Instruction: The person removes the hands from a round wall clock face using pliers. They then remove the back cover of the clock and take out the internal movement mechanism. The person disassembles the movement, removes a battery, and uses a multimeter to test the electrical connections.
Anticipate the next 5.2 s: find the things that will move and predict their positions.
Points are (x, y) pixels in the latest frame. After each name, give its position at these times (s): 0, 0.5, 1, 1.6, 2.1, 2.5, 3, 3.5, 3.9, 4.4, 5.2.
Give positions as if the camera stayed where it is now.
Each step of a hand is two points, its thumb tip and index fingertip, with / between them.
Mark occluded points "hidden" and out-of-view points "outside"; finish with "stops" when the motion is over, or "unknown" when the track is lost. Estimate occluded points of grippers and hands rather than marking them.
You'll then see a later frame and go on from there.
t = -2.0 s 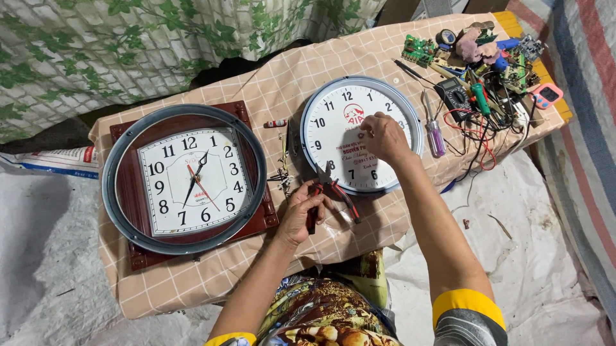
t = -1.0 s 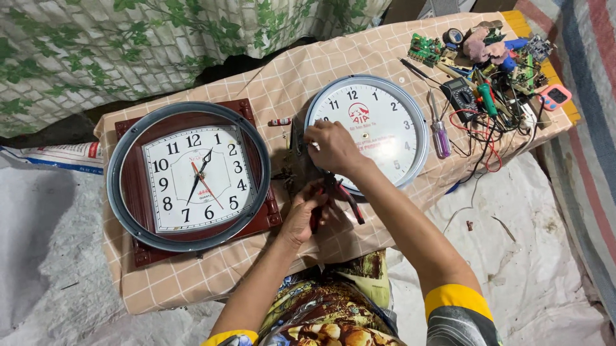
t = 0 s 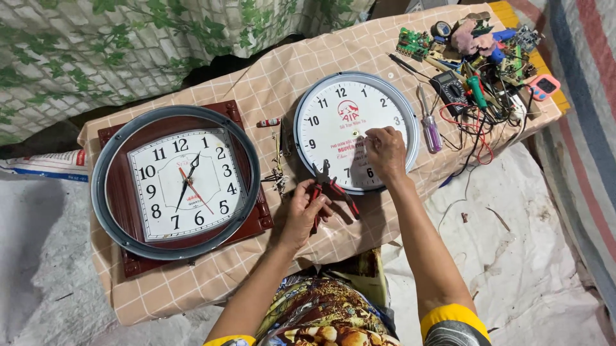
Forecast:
red and black pliers: (326, 190) (333, 189) (338, 191) (418, 194) (446, 185) (436, 157) hidden hidden hidden (445, 161) (445, 161)
left hand: (322, 195)/(314, 181) (323, 195)/(317, 181) (324, 197)/(319, 184) (391, 200)/(390, 176) (400, 192)/(399, 167) (311, 155)/(294, 138) (311, 150)/(298, 136) (301, 151)/(295, 138) (301, 152)/(294, 139) (302, 147)/(296, 127) (349, 158)/(347, 144)
right hand: (369, 143)/(367, 136) (361, 136)/(359, 133) (389, 159)/(392, 154) (398, 206)/(391, 192) (430, 192)/(428, 186) (425, 163)/(424, 158) (417, 153)/(422, 145) (427, 145)/(416, 150) (395, 154)/(398, 158) (394, 159)/(398, 162) (389, 165)/(395, 167)

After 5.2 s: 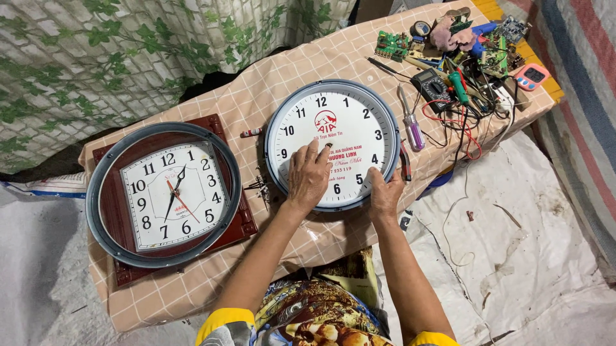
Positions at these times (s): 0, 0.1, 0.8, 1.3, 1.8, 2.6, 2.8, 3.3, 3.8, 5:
round white clock face with blue rim: (332, 145) (332, 146) (330, 148) (329, 152) (330, 156) (348, 155) (353, 154) (356, 154) (370, 148) (333, 148)
left hand: (330, 162)/(327, 148) (330, 164)/(327, 152) (321, 161)/(321, 151) (319, 162)/(318, 162) (315, 162)/(314, 162) (264, 145)/(257, 147) (262, 151)/(259, 153) (264, 156)/(261, 157) (274, 145)/(274, 144) (273, 165)/(273, 156)
right hand: (366, 167)/(372, 168) (367, 167)/(373, 169) (369, 169)/(373, 169) (365, 174)/(370, 174) (365, 179)/(370, 179) (382, 182)/(386, 186) (388, 185)/(393, 186) (391, 184)/(396, 184) (404, 183)/(410, 179) (374, 182)/(378, 179)

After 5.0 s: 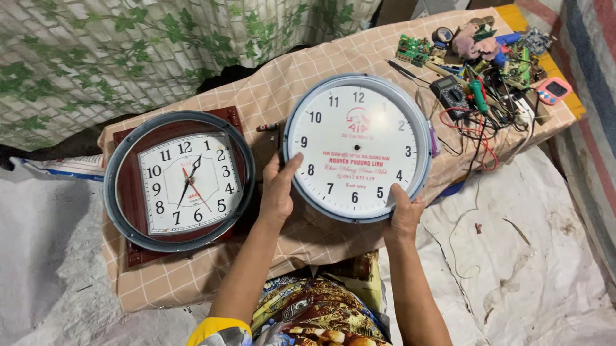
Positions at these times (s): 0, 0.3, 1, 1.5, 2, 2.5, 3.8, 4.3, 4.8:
round white clock face with blue rim: (357, 148) (297, 157) (184, 173) (184, 171) (185, 170) (175, 175) stops
pink digital timer: (552, 91) (552, 91) (552, 91) (552, 91) (552, 91) (552, 91) (563, 95) (568, 88) (564, 90)
left hand: (299, 160)/(298, 151) (242, 174)/(216, 176) (122, 210)/(95, 211) (119, 214)/(95, 209) (126, 218)/(112, 205) (125, 220)/(113, 206) (334, 191)/(309, 163) (337, 188)/(316, 161) (345, 185)/(327, 158)
right hand: (397, 186)/(400, 183) (344, 185)/(340, 186) (301, 215)/(297, 205) (316, 219)/(312, 210) (334, 228)/(331, 220) (411, 234)/(409, 222) (562, 111)/(574, 96) (567, 102)/(579, 89) (588, 131)/(603, 119)

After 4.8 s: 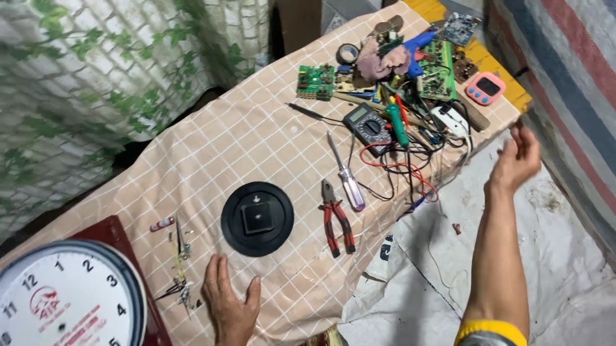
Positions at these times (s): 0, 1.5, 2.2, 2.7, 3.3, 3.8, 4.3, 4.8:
round black back cover: (258, 219) (261, 219) (262, 215) (262, 220) (264, 223) (269, 224) stops
black square clock movement: (258, 217) (259, 220) (261, 218) (259, 224) (259, 228) (263, 229) (263, 230) (266, 234)
left hand: (257, 280)/(225, 258) (257, 246)/(230, 219) (259, 240)/(244, 207) (260, 248)/(239, 220) stops
right hand: (510, 142)/(522, 127) (259, 255)/(275, 230) (265, 253)/(273, 233) (270, 249)/(275, 233) (279, 247)/(292, 225) (293, 246)/(303, 223) (287, 248)/(305, 223) (277, 252)/(292, 233)

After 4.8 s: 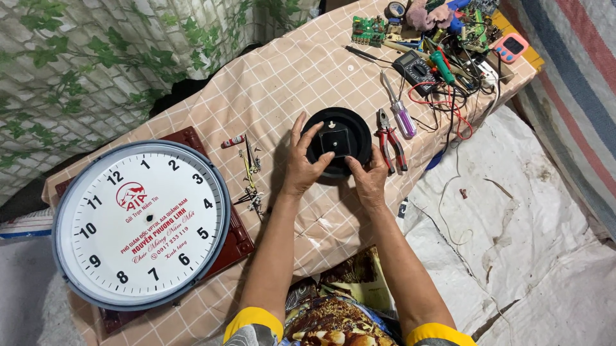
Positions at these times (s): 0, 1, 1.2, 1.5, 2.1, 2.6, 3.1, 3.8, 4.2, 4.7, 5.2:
round black back cover: (336, 142) (335, 145) (335, 145) (332, 145) (329, 146) (328, 149) (328, 150) (336, 113) (320, 97) (311, 104) (311, 104)
black square clock movement: (335, 144) (334, 146) (334, 146) (332, 146) (328, 148) (326, 150) (325, 153) (322, 153) (326, 147) (325, 146) (321, 142)
left hand: (336, 154)/(323, 125) (331, 148)/(315, 129) (330, 148)/(314, 130) (328, 149)/(312, 133) (325, 147)/(307, 138) (318, 145)/(299, 136) (317, 145)/(299, 134) (296, 138)/(291, 123) (334, 166)/(320, 131) (330, 164)/(320, 136) (334, 157)/(317, 132)
right hand: (345, 158)/(358, 143) (341, 147)/(355, 140) (339, 148)/(353, 140) (338, 148)/(351, 142) (335, 150)/(353, 141) (338, 151)/(357, 136) (339, 153)/(355, 139) (364, 123)/(366, 118) (344, 106)/(348, 102) (339, 117)/(347, 109) (348, 165)/(350, 151)

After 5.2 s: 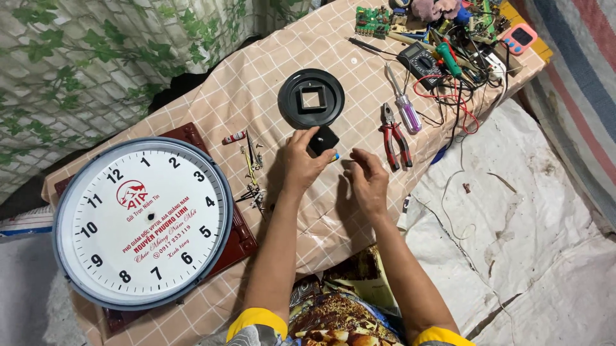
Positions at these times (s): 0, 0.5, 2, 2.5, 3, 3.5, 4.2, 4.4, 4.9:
black square clock movement: (323, 140) (319, 139) (337, 147) (342, 152) (342, 153) (349, 156) (350, 160) (352, 162) (346, 166)
blue and yellow battery: (334, 158) hidden (308, 205) (308, 205) (308, 205) (308, 205) (308, 205) (308, 205) (303, 208)
left hand: (336, 155)/(319, 129) (332, 150)/(313, 126) (328, 140)/(334, 130) (332, 141)/(338, 143) (335, 138)/(342, 137) (349, 153)/(347, 140) (350, 172)/(339, 137) (335, 163)/(325, 133) (296, 209)/(299, 203)
right hand: (351, 164)/(352, 149) (325, 169)/(326, 161) (349, 164)/(358, 150) (339, 164)/(356, 144) (341, 164)/(354, 146) (330, 166)/(358, 141) (340, 169)/(359, 142) (336, 171)/(358, 143) (334, 175)/(353, 147)

